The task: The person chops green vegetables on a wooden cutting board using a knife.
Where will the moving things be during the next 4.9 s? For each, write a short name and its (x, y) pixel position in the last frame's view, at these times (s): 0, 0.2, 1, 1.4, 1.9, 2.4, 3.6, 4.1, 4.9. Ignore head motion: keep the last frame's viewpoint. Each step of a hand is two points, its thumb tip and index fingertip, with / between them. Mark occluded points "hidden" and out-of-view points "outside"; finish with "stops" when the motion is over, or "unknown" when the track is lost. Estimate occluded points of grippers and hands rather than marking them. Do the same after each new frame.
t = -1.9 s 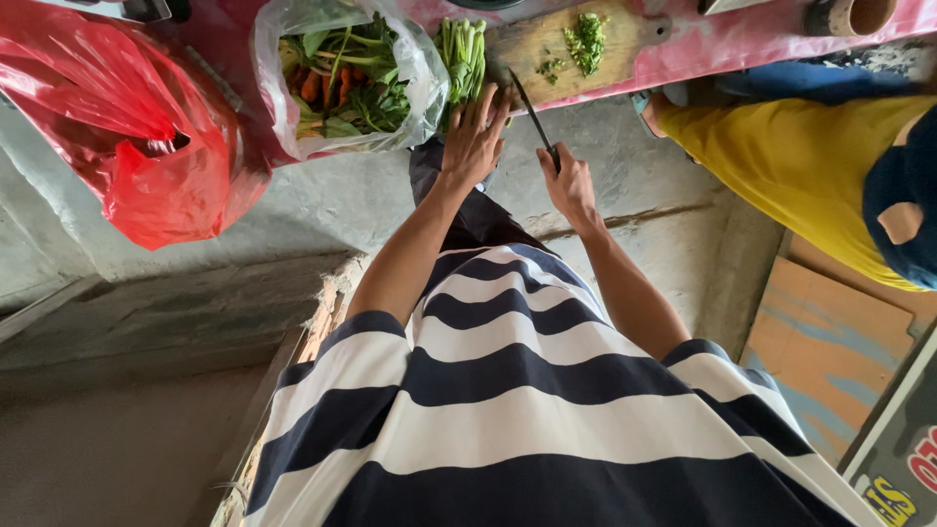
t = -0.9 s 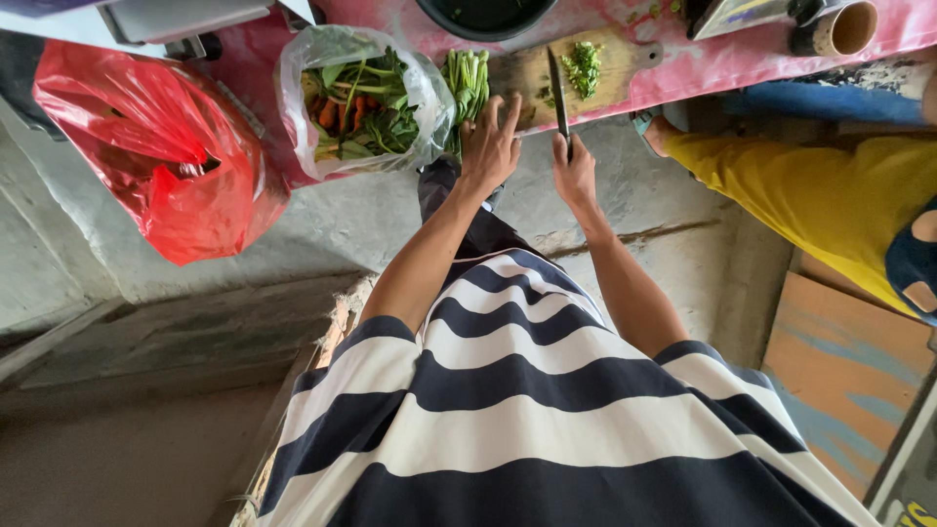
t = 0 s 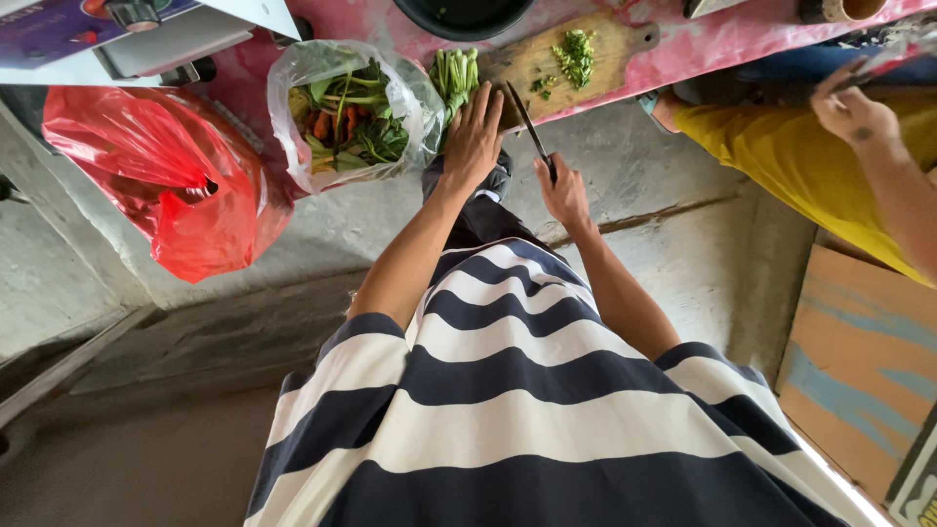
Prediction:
black-handled kitchen knife: (531, 130) (543, 120) (570, 96) (559, 110) (553, 135) (552, 136) (557, 134) (594, 103) (571, 99)
single thick green vegetable stalk: hidden hidden hidden hidden hidden hidden (498, 95) (515, 114) (516, 111)
pile of chopped greens: (575, 57) (575, 57) (587, 64) (589, 70) (589, 70) (589, 70) (589, 70) (601, 72) (598, 68)
left hand: (500, 136)/(497, 91) (498, 138)/(494, 93) (496, 143)/(490, 111) (493, 121)/(481, 90) (482, 127)/(478, 107) (481, 118)/(474, 95) (493, 112)/(489, 109) (509, 132)/(508, 111) (513, 124)/(514, 103)
right hand: (538, 163)/(547, 172) (548, 153)/(558, 161) (573, 129)/(581, 144) (562, 145)/(565, 163) (558, 167)/(560, 183) (557, 168)/(557, 183) (562, 166)/(565, 182) (594, 137)/(601, 153) (575, 127)/(585, 140)

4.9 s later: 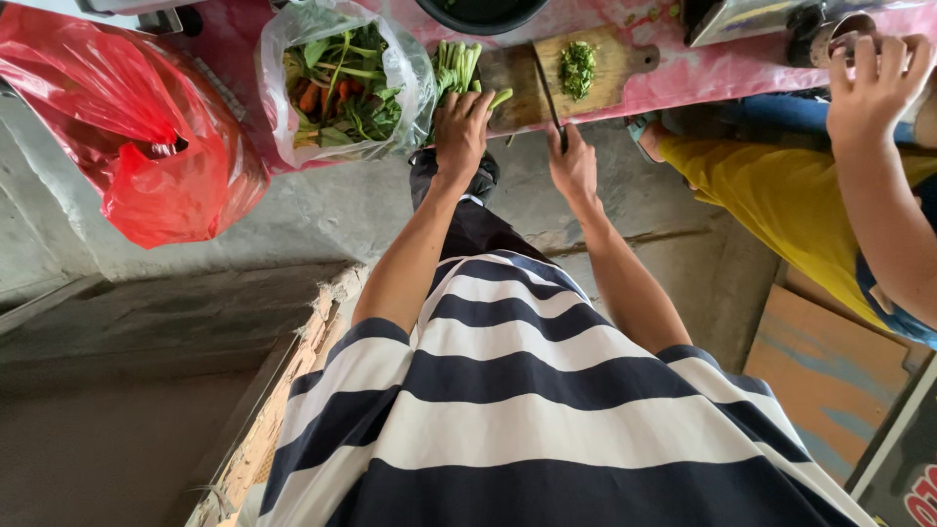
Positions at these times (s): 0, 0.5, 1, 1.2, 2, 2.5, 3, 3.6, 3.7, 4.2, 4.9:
black-handled kitchen knife: (549, 97) (569, 107) (558, 114) (558, 113) (539, 124) (537, 127) (536, 123) (541, 127) (540, 127) (535, 120) (544, 110)
single thick green vegetable stalk: (493, 101) (478, 80) (485, 80) (488, 74) (509, 90) (512, 97) stops
left hand: (490, 113)/(492, 92) (473, 90)/(472, 71) (487, 89)/(483, 73) (492, 85)/(490, 72) (514, 103)/(514, 96) (512, 102)/(515, 97) (507, 105)/(513, 98) (499, 109)/(514, 98) stops
right hand: (551, 125)/(559, 140) (563, 139)/(565, 159) (555, 147)/(551, 168) (554, 146)/(549, 166) (536, 159)/(541, 174) (536, 164)/(545, 176) (536, 161)/(545, 168) (544, 167)/(556, 172) (540, 165)/(551, 169) (533, 157)/(543, 161) (545, 149)/(554, 161)

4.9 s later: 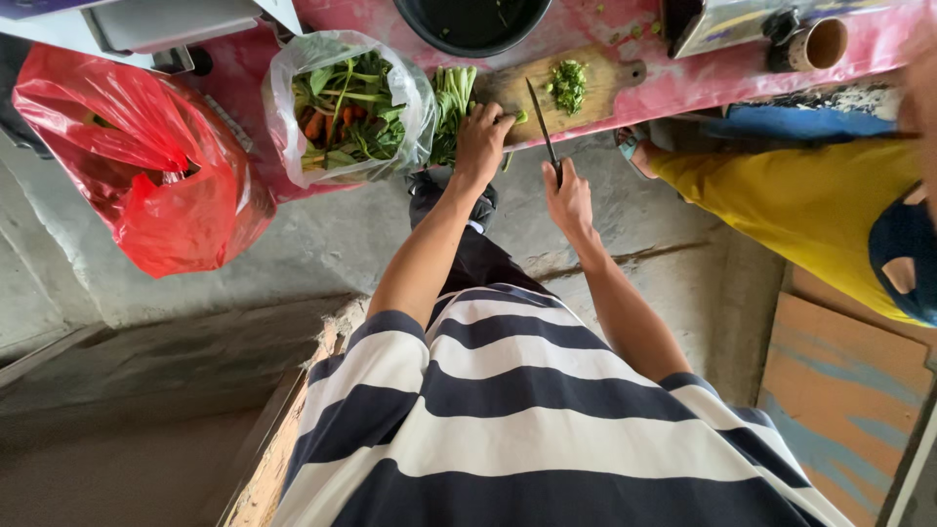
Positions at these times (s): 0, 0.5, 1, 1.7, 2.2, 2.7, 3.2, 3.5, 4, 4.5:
black-handled kitchen knife: (545, 129) (565, 114) (559, 57) (562, 35) (563, 70) (531, 138) (534, 135) (534, 137) (520, 115) (538, 150)
right hand: (547, 166)/(557, 176) (566, 149)/(583, 162) (541, 92)/(559, 99) (537, 66)/(552, 79) (544, 104)/(546, 121) (524, 170)/(526, 186) (528, 164)/(527, 184) (528, 165)/(527, 184) (520, 146)/(518, 164) (534, 180)/(539, 190)

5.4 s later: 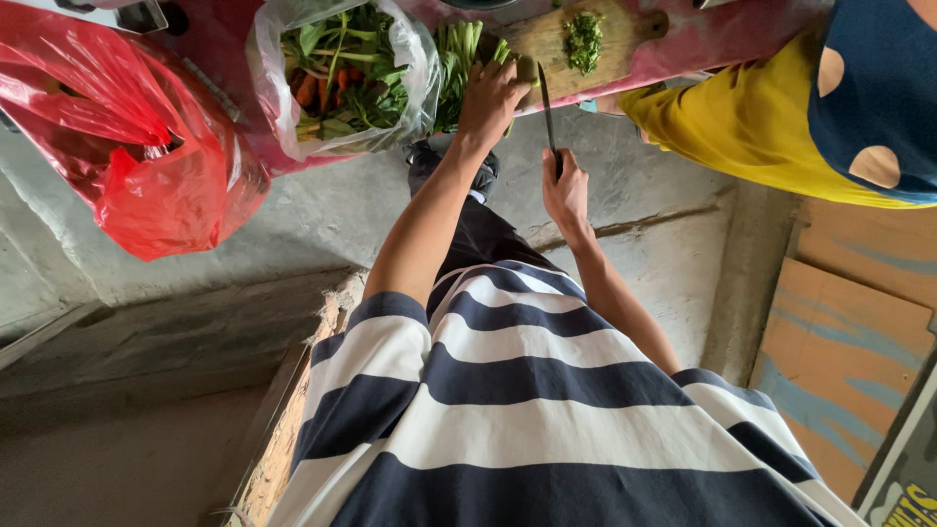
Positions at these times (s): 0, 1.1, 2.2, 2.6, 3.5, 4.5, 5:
black-handled kitchen knife: (549, 117) (543, 92) (543, 108) (541, 85) (538, 95) (540, 98) (540, 80)
right hand: (546, 152)/(550, 160) (543, 128)/(553, 139) (540, 143)/(548, 157) (544, 123)/(553, 139) (536, 130)/(544, 143) (537, 134)/(549, 151) (543, 115)/(548, 123)

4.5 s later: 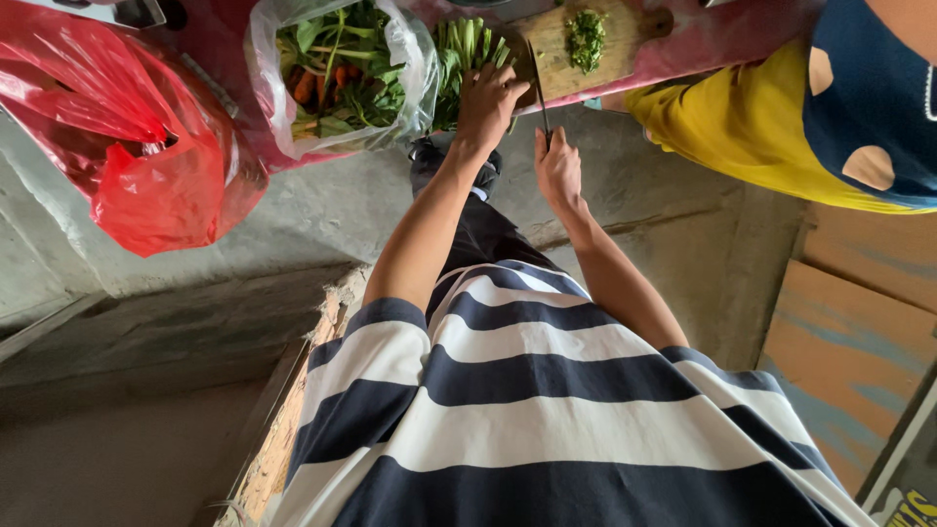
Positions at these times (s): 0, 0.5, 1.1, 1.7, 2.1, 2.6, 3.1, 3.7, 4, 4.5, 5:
right hand: (537, 130)/(549, 147) (543, 111)/(549, 119) (537, 130)/(547, 144) (541, 114)/(547, 123) (539, 133)/(549, 149) (539, 112)/(549, 119) (542, 135)/(552, 142) (537, 127)/(548, 138) (540, 118)/(547, 127) (537, 133)/(547, 147) (536, 121)/(548, 131)

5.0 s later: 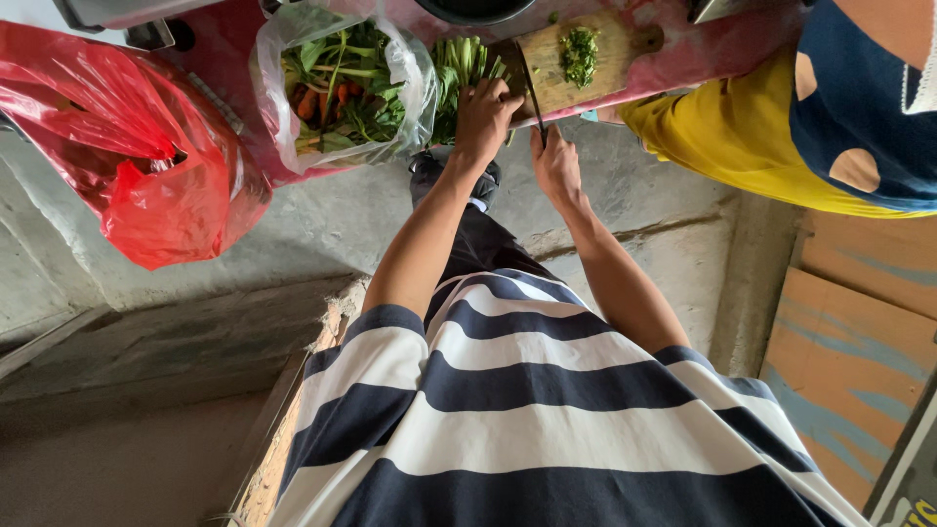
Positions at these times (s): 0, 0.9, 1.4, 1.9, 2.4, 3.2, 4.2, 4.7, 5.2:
right hand: (534, 128)/(546, 138) (531, 134)/(541, 147) (536, 132)/(546, 145) (528, 133)/(538, 146) (535, 126)/(542, 137) (531, 124)/(538, 130) (529, 125)/(536, 137) (524, 143)/(534, 156) (531, 129)/(537, 142)

